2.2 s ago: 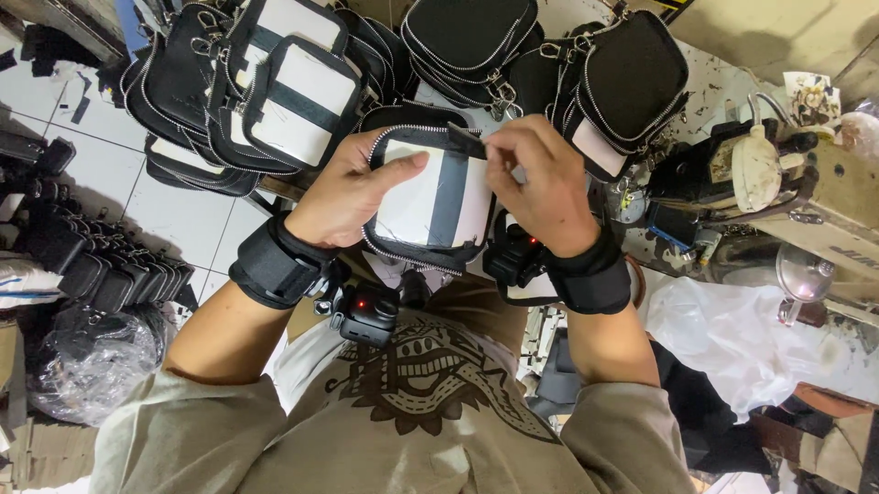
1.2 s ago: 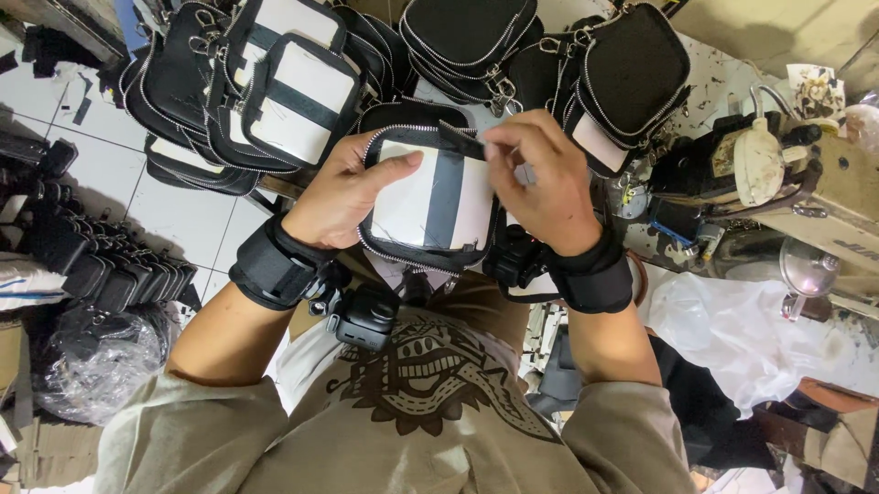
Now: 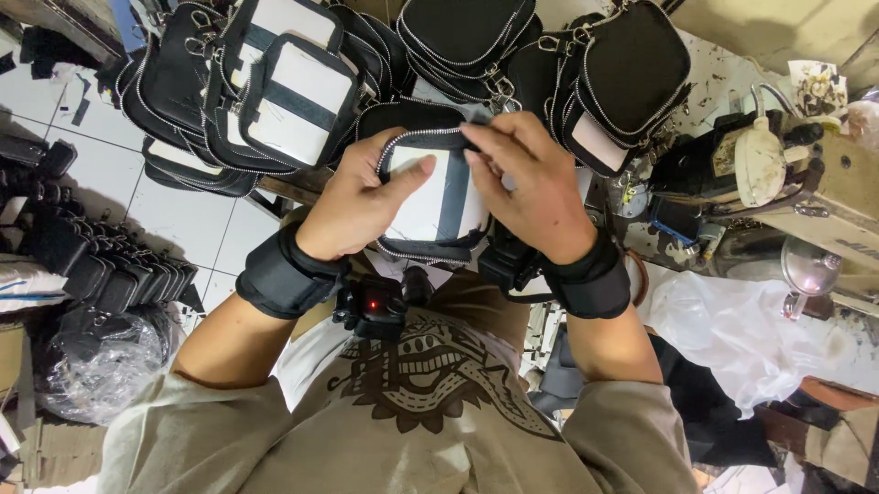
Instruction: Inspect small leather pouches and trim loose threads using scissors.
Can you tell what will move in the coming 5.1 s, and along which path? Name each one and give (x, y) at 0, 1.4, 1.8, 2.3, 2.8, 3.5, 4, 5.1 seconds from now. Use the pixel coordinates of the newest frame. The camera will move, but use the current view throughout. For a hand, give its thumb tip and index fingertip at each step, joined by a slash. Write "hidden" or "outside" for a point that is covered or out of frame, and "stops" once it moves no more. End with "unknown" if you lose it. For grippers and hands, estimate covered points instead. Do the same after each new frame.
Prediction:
left hand: (435, 151)/(441, 145) (433, 164)/(433, 169) (433, 164)/(437, 171) (438, 161)/(440, 169) (435, 159)/(436, 171) (436, 158)/(439, 165) (438, 165)/(449, 149) (439, 166)/(453, 149)
right hand: (477, 149)/(465, 129) (469, 156)/(465, 155) (473, 152)/(465, 149) (472, 152)/(464, 163) (465, 151)/(459, 157) (470, 153)/(464, 156) (471, 152)/(465, 153) (462, 154)/(460, 164)

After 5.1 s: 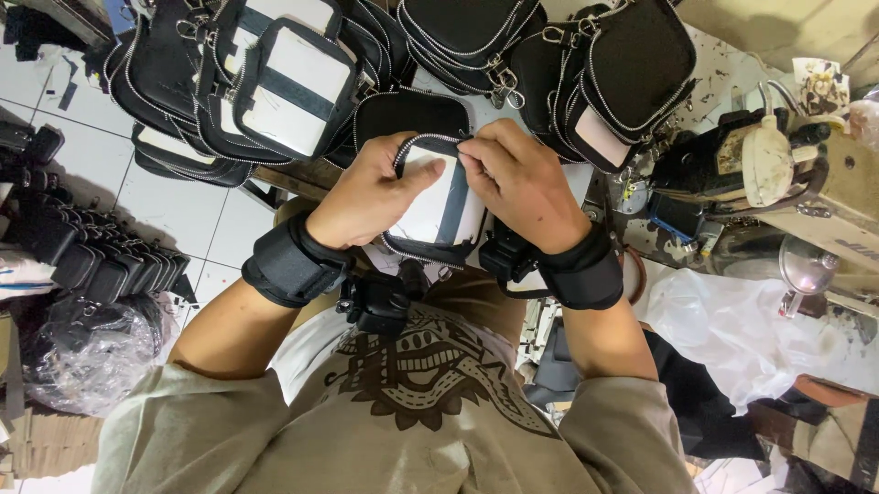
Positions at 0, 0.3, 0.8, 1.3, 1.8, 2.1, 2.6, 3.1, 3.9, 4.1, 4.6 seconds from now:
black and white zippered pouch panel: (434, 196) (433, 197) (432, 196) (434, 193) (444, 181) (495, 59) (477, 0) stops
black and white zippered pouch panel: (409, 115) (409, 115) (409, 115) (409, 115) (409, 115) (409, 115) (409, 115) (429, 143) (509, 138) (501, 145) (525, 169)
left hand: (445, 160)/(459, 142) (445, 153)/(452, 153) (447, 152)/(455, 147) (442, 150)/(448, 141) (450, 138)/(453, 130) (481, 51)/(522, 38) (478, 75)/(487, 9) (402, 139)/(381, 78) (449, 144)/(436, 79) (462, 140)/(465, 95) (468, 164)/(481, 125)
right hand: (469, 148)/(466, 158) (478, 148)/(470, 150) (473, 150)/(468, 147) (481, 146)/(475, 138) (496, 153)/(506, 132) (565, 130)/(571, 112) (564, 153)/(564, 146) (511, 167)/(511, 153) (535, 147)/(537, 127) (525, 152)/(549, 116) (525, 127)/(524, 106)

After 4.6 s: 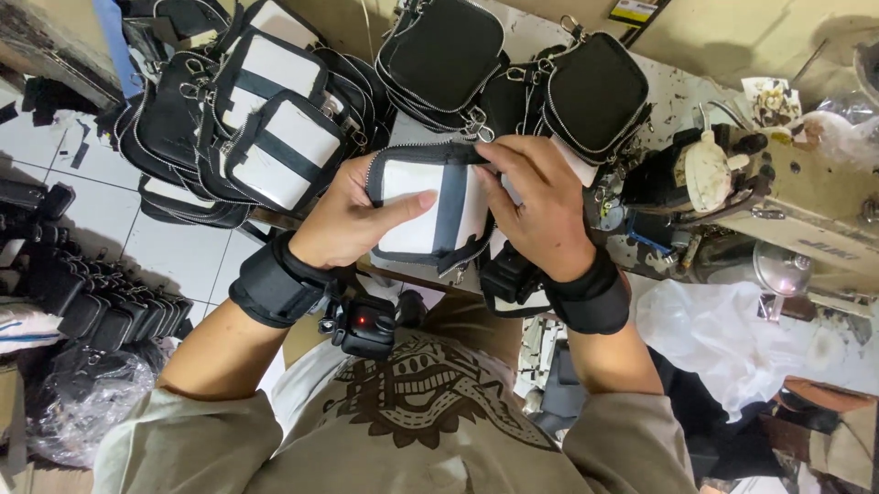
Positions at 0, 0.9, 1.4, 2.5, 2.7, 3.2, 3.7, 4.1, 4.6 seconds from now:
black and white zippered pouch panel: (430, 206) (430, 215) (429, 220) (416, 212) (413, 213) (414, 212) (421, 214) (464, 145) (469, 144)
left hand: (433, 200)/(441, 164) (420, 209)/(429, 177) (412, 208)/(422, 173) (424, 210)/(434, 184) (423, 211)/(435, 190) (420, 209)/(433, 190) (424, 193)/(439, 168) (410, 205)/(418, 171) (414, 194)/(420, 167)
right hand: (482, 164)/(478, 145) (478, 172)/(470, 167) (488, 165)/(479, 162) (450, 172)/(439, 168) (455, 174)/(449, 173) (455, 175)/(449, 174) (451, 193)/(459, 172) (520, 141)/(530, 143) (528, 144)/(536, 143)

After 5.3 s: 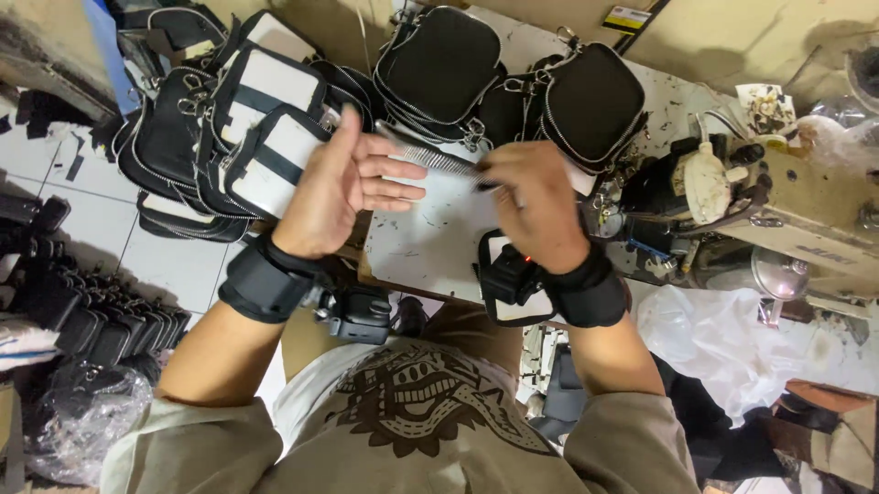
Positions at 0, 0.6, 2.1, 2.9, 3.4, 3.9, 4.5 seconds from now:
black and white zippered pouch panel: (437, 156) (460, 40) (447, 72) stops
black and white pouch panel with yellow marks: (516, 276) (516, 276) (496, 201) (436, 230) (428, 233) (424, 233) (421, 231)
left hand: (359, 130)/(414, 155) (451, 59)/(428, 44) (496, 206)/(487, 200) (425, 204)/(435, 187) (424, 200)/(433, 187) (423, 200)/(429, 188) (421, 197)/(425, 186)
right hand: (502, 176)/(490, 173) (567, 174)/(568, 166) (545, 222)/(572, 187) (483, 198)/(483, 185) (491, 191)/(481, 189) (486, 194)/(478, 196) (484, 190)/(479, 183)

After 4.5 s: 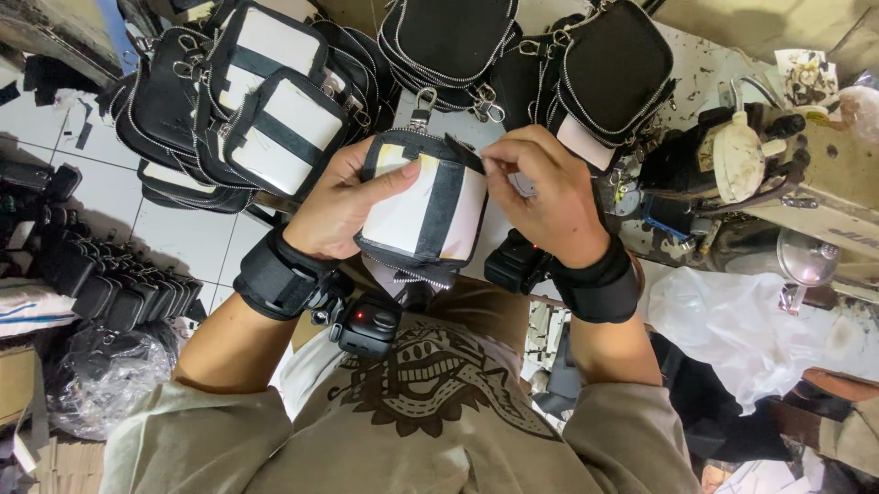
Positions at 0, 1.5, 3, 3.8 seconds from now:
left hand: (422, 166)/(427, 154) (427, 164)/(437, 157) (429, 155)/(435, 169) (433, 155)/(442, 167)
right hand: (490, 160)/(484, 152) (468, 162)/(463, 159) (464, 158)/(455, 153) (461, 162)/(453, 157)

